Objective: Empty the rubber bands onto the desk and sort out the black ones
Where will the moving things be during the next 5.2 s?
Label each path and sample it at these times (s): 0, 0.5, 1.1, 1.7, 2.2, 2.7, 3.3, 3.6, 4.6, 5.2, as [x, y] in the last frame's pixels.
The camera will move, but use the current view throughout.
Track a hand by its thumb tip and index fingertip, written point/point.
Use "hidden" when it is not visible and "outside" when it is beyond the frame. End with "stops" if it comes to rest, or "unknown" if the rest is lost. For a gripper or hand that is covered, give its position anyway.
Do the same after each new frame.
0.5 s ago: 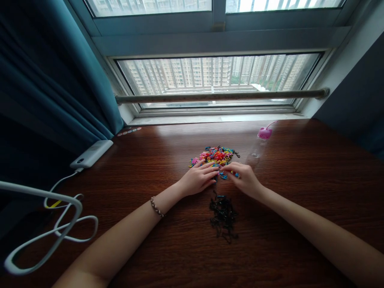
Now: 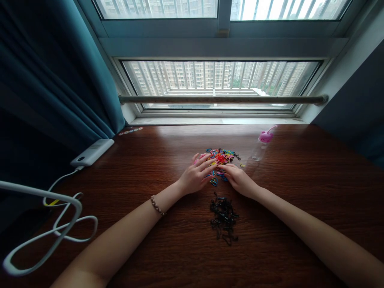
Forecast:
small black rubber band: hidden hidden hidden [227, 165] [222, 191] hidden hidden hidden hidden hidden
small black rubber band: hidden hidden hidden hidden hidden hidden hidden [230, 167] [222, 184] hidden
left hand: [213, 177]/[218, 166] [212, 175]/[213, 165] [216, 182]/[220, 172] [214, 179]/[216, 174] [212, 175]/[216, 171] [218, 193]/[222, 193] [215, 180]/[219, 177] stops
right hand: [227, 175]/[217, 167] [227, 180]/[220, 177] [230, 170]/[223, 169] [232, 168]/[225, 166] [229, 185]/[223, 189] [234, 168]/[228, 159] [234, 169]/[227, 169] [233, 167]/[233, 165] [226, 184]/[224, 186] [231, 168]/[228, 170]

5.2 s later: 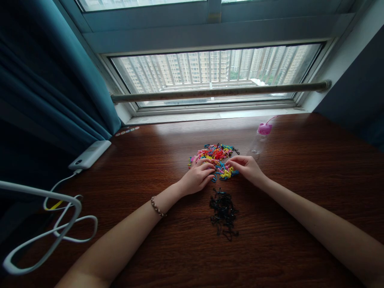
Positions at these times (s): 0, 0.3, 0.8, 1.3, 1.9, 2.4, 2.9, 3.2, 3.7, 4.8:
left hand: [214, 176]/[218, 173] [212, 177]/[216, 176] [223, 201]/[226, 200] [210, 170]/[213, 167] [214, 174]/[217, 169] [216, 178]/[223, 166] [215, 175]/[219, 166] [213, 172]/[216, 163] [212, 173]/[218, 164] [223, 207]/[226, 206]
right hand: [229, 163]/[226, 165] [220, 163]/[212, 159] [221, 161]/[215, 156] [222, 163]/[215, 160] [228, 159]/[222, 159] [227, 159]/[223, 158] [224, 160]/[222, 154] [223, 161]/[222, 155] [223, 160]/[221, 156] [228, 152]/[223, 153]

